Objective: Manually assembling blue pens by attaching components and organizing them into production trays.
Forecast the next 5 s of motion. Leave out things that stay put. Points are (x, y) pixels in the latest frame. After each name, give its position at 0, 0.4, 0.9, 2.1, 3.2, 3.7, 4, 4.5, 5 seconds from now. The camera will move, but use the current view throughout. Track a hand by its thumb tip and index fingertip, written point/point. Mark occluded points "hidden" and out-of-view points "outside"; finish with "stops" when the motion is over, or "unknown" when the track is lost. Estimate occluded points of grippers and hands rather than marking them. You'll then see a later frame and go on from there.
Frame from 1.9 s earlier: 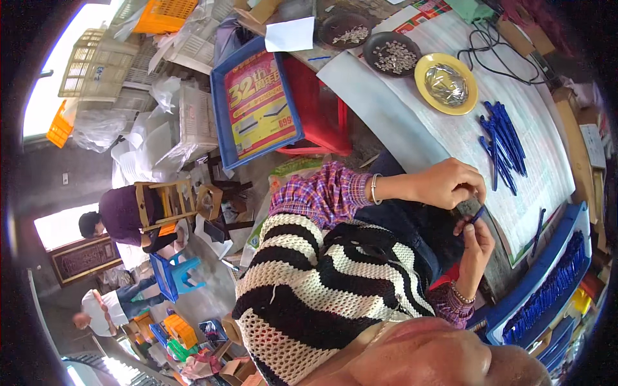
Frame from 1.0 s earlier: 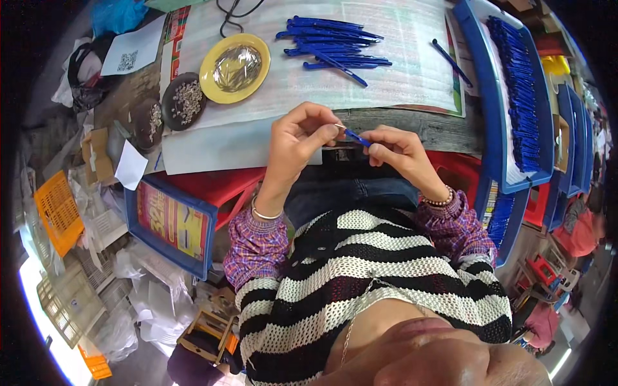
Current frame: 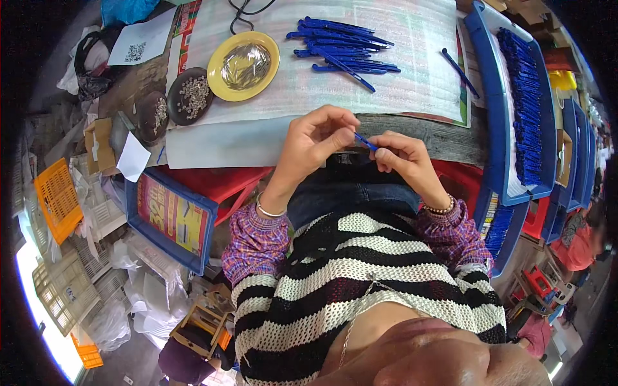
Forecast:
blue pen: (367, 143) (366, 144) (367, 145) (372, 145) (356, 153) (357, 157) (352, 156) (358, 160) (360, 158)
left hand: (351, 132)/(351, 125) (353, 128)/(356, 126) (290, 51)/(296, 42) (304, 38)/(304, 29) (160, 112)/(159, 108) (150, 120)/(147, 112) (184, 102)/(184, 89) (337, 146)/(346, 141) (338, 149)/(346, 144)

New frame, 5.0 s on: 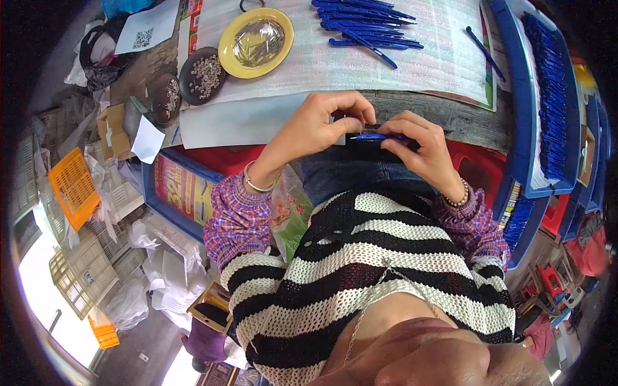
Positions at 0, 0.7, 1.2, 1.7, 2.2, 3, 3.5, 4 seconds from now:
blue pen: (380, 137) (380, 129) (387, 128) (334, 133) (272, 134) (256, 118) (295, 103) (312, 106)
left hand: (358, 127)/(366, 122) (360, 125)/(369, 113) (351, 132)/(367, 125) (319, 142)/(318, 127) (272, 139)/(273, 130) (260, 125)/(256, 115) (292, 112)/(289, 99) (307, 114)/(306, 101)
right hand: (388, 145)/(386, 131) (392, 133)/(390, 121) (394, 134)/(392, 122) (352, 149)/(345, 136) (258, 89)/(242, 89) (236, 72)/(230, 71) (312, 106)/(309, 98) (321, 111)/(320, 100)

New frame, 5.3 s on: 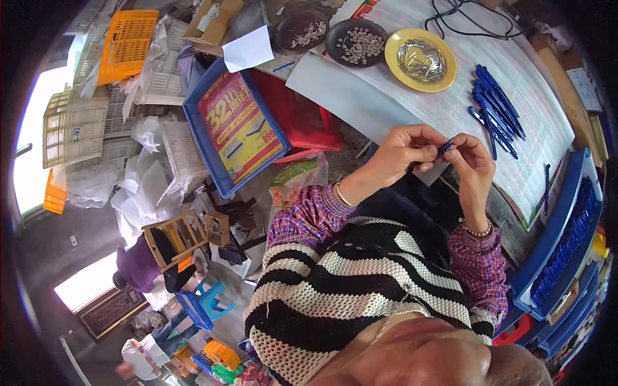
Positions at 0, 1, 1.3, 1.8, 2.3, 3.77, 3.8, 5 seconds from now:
blue pen: (443, 149) (445, 152) (449, 148) (441, 151) (441, 153) (446, 154) (446, 154) (435, 162)
left hand: (437, 149)/(445, 145) (441, 153)/(448, 147) (441, 151)/(447, 144) (438, 152)/(444, 145) (434, 156)/(442, 149) (442, 156)/(450, 148) (442, 156)/(451, 148) (334, 61)/(346, 54)
right hand: (448, 152)/(452, 140) (453, 154)/(449, 149) (451, 151)/(449, 144) (450, 154)/(448, 147) (447, 157)/(443, 154) (453, 157)/(447, 154) (452, 158)/(447, 154) (456, 161)/(455, 154)

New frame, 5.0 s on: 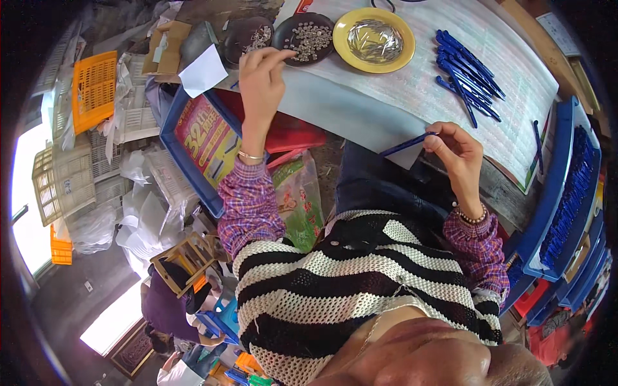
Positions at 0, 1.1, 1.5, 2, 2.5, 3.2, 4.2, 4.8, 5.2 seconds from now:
blue pen: (408, 144) (405, 143) (406, 142) (431, 144) (439, 148) (440, 144) (318, 107) (395, 123) (435, 155)
left hand: (283, 64)/(293, 54) (272, 64)/(274, 59) (287, 151)/(294, 138) (423, 151)/(429, 136) (431, 151)/(441, 139) (431, 149)/(441, 137) (328, 106)/(334, 104) (405, 126)/(411, 122) (433, 156)/(437, 151)
right hand: (430, 139)/(428, 131) (426, 138)/(427, 130) (424, 139)/(424, 129) (438, 149)/(442, 137) (451, 145)/(450, 136) (450, 140)/(446, 140) (434, 170)/(430, 165) (439, 167)/(432, 156) (442, 165)/(442, 157)

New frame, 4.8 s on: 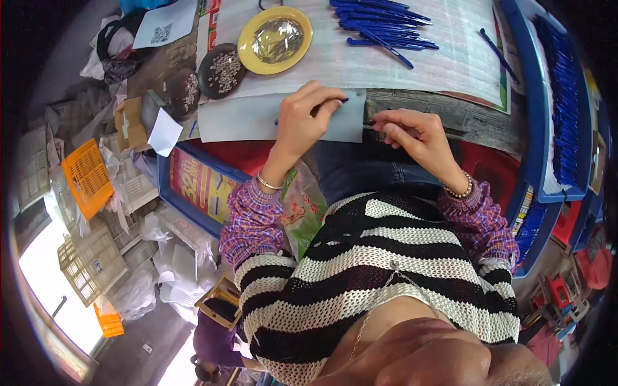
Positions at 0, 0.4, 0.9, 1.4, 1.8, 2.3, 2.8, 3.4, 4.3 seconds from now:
blue pen: (326, 105) (379, 116) (388, 116) (389, 114) (389, 111) (389, 112) (501, 182) (535, 202) hidden
left hand: (338, 103)/(342, 96) (376, 118)/(379, 112) (386, 120)/(387, 113) (387, 120)/(388, 112) (385, 118)/(385, 109) (377, 115)/(380, 101) (423, 147)/(434, 132) (408, 135)/(418, 124) (404, 119)/(411, 109)
right hand: (389, 127)/(378, 119) (391, 123)/(390, 114) (396, 120)/(396, 113) (399, 117)/(395, 118) (398, 113)/(392, 110) (403, 122)/(399, 111) (499, 188)/(495, 182) (539, 201)/(541, 200) (536, 98)/(537, 91)

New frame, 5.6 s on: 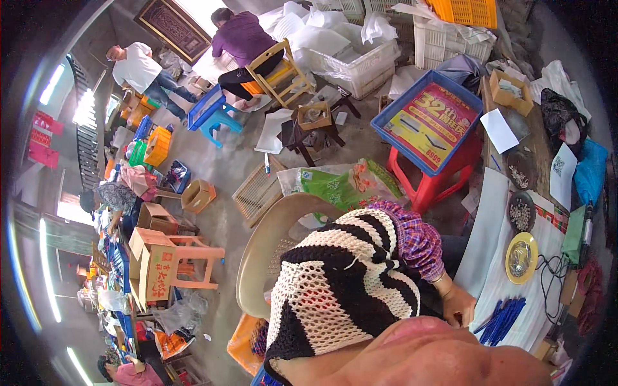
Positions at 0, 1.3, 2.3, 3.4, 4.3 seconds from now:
left hand: (454, 332)/(454, 329) (451, 333)/(455, 324) (450, 337)/(452, 334) (442, 327)/(445, 329) (448, 324)/(449, 326)
right hand: (460, 338)/(469, 331) (400, 251)/(409, 238) (478, 331)/(511, 315) (457, 351)/(466, 355) (442, 347)/(456, 346)

